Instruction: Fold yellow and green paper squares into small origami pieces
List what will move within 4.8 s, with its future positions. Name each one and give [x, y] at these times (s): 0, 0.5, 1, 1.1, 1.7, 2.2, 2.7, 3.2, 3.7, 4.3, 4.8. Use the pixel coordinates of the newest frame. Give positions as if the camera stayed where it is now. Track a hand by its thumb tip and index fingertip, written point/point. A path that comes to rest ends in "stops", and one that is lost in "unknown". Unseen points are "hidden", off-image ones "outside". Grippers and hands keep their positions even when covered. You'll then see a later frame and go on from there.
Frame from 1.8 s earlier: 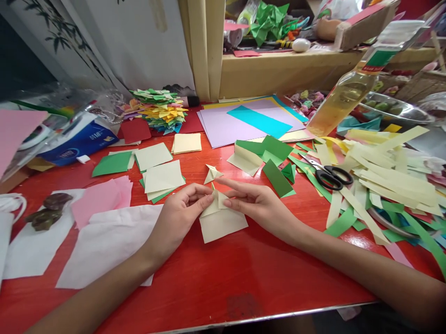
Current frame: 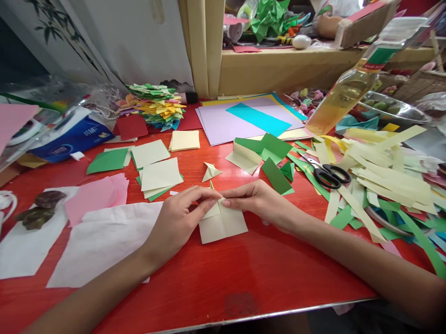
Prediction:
pale yellow origami paper: [222, 220] [223, 221] [222, 228] [222, 229] [221, 230] [221, 172] [217, 175] [227, 176] [219, 185] [217, 188] [216, 188]
left hand: [216, 199]/[222, 199] [217, 200]/[222, 190] [215, 198]/[215, 208] [216, 198]/[215, 211] [215, 197]/[213, 210] [200, 183]/[201, 189] [215, 197]/[212, 207] [210, 198]/[199, 174] [210, 198]/[211, 203] [211, 200]/[206, 206] [210, 202]/[204, 210]
right hand: [224, 203]/[211, 193] [223, 202]/[211, 186] [220, 206]/[212, 191] [220, 207]/[212, 193] [220, 205]/[227, 216] [223, 200]/[219, 197] [226, 193]/[216, 187] [230, 184]/[230, 198] [223, 193]/[223, 206] [222, 197]/[222, 212] [221, 201]/[220, 215]

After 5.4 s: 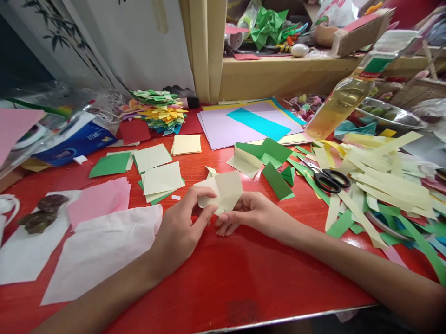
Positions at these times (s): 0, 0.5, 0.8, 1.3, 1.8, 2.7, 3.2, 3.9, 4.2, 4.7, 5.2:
pale yellow origami paper: [221, 191] [215, 183] [211, 197] [222, 213] [225, 218] [227, 222] [226, 236] [217, 197] [220, 193] [221, 197] [223, 207]
left hand: [214, 208]/[214, 200] [214, 203]/[213, 193] [204, 192]/[197, 173] [208, 207]/[218, 198] [209, 218]/[227, 208] [216, 218]/[223, 216] [219, 210]/[221, 202] [203, 194]/[199, 182] [207, 197]/[206, 184] [209, 199]/[209, 180] [213, 199]/[210, 195]
right hand: [220, 215]/[216, 220] [226, 196]/[227, 208] [224, 203]/[230, 217] [230, 192]/[230, 207] [228, 194]/[226, 208] [226, 201]/[225, 213] [223, 213]/[224, 226] [229, 198]/[234, 208] [224, 207]/[222, 211] [226, 198]/[221, 207] [229, 196]/[226, 205]

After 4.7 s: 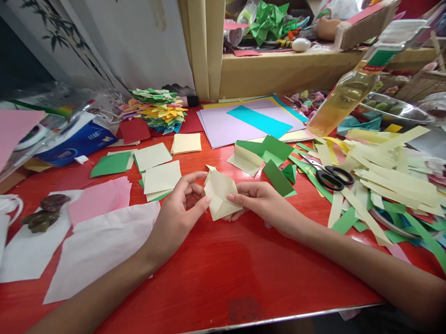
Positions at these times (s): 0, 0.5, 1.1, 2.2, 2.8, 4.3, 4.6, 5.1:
pale yellow origami paper: [222, 195] [224, 205] [227, 209] [227, 215] [228, 218] [226, 226] [225, 231] [233, 205]
left hand: [210, 197]/[209, 177] [214, 197]/[210, 193] [212, 198]/[220, 197] [220, 202]/[219, 203] [220, 208]/[218, 211] [223, 203]/[216, 214] [223, 207]/[220, 218] [217, 199]/[213, 213]
right hand: [226, 196]/[222, 204] [230, 194]/[227, 203] [235, 189]/[228, 192] [229, 194]/[225, 201] [229, 195]/[227, 202] [222, 212]/[228, 221] [221, 220]/[230, 226] [230, 193]/[236, 204]

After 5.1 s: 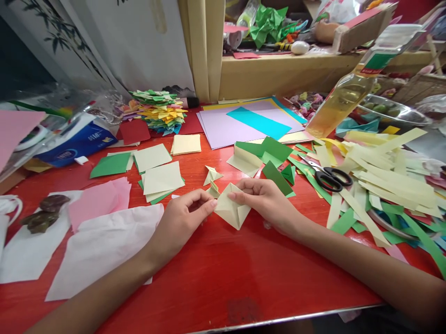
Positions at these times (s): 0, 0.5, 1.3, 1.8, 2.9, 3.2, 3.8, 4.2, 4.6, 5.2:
pale yellow origami paper: [232, 206] [221, 194] [222, 196] [214, 198] [230, 198] [227, 203] [226, 206] [222, 209] [221, 210] [219, 218]
left hand: [217, 200]/[212, 213] [213, 195]/[213, 201] [209, 197]/[211, 195] [208, 195]/[204, 180] [224, 210]/[222, 196] [216, 206]/[221, 197] [216, 203]/[219, 199] [216, 201]/[220, 200] [216, 200]/[220, 197] [219, 204]/[216, 213]
right hand: [230, 194]/[236, 205] [229, 188]/[222, 194] [235, 193]/[228, 197] [224, 206]/[227, 196] [230, 189]/[230, 198] [224, 199]/[220, 211] [223, 202]/[225, 223] [226, 199]/[223, 209] [228, 194]/[227, 209] [225, 207]/[219, 212]

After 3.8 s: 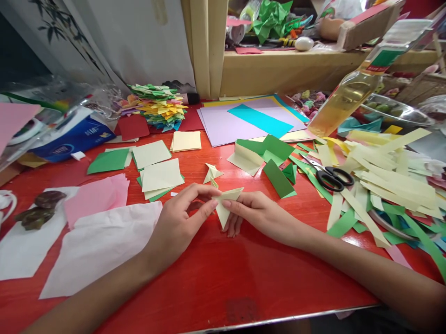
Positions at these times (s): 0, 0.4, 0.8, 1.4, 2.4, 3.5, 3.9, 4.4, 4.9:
pale yellow origami paper: [226, 205] [222, 208] [221, 209] [219, 217] [222, 196] [221, 202] [223, 203] [222, 195] [220, 203]
left hand: [216, 202]/[219, 198] [216, 200]/[220, 199] [216, 199]/[220, 195] [219, 203]/[215, 212] [213, 198]/[211, 197] [218, 204]/[217, 202] [218, 202]/[218, 201] [213, 198]/[219, 199] [219, 203]/[222, 203]
right hand: [223, 201]/[225, 222] [226, 198]/[223, 208] [229, 192]/[227, 208] [225, 206]/[219, 211] [228, 195]/[234, 208] [226, 202]/[225, 197] [227, 200]/[225, 198] [230, 192]/[225, 189] [227, 195]/[226, 198]

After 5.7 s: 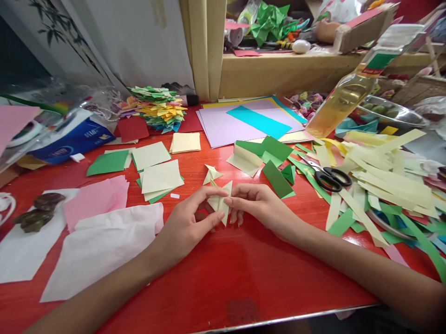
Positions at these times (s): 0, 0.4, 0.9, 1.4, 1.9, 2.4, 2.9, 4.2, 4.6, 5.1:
pale yellow origami paper: [222, 202] [222, 199] [224, 206] [214, 197] [216, 202] [222, 218] [218, 198] [224, 187] [224, 187] hidden
creased pale yellow paper square: [245, 161] [245, 161] [245, 161] [245, 161] [245, 161] [245, 161] [245, 161] [239, 161] [232, 148] [231, 199]
left hand: [224, 211]/[228, 197] [221, 210]/[226, 191] [222, 212]/[234, 192] [213, 199]/[217, 202] [216, 202]/[213, 215] [215, 213]/[217, 226] [209, 200]/[217, 191] [208, 203]/[215, 194] [206, 195]/[207, 187] [210, 199]/[212, 206]
right hand: [224, 199]/[229, 211] [225, 198]/[230, 212] [226, 203]/[229, 217] [223, 207]/[218, 199] [226, 208]/[227, 223] [229, 221]/[234, 235] [228, 198]/[232, 215] [250, 166]/[242, 162] [253, 169]/[237, 149] [233, 195]/[236, 162]

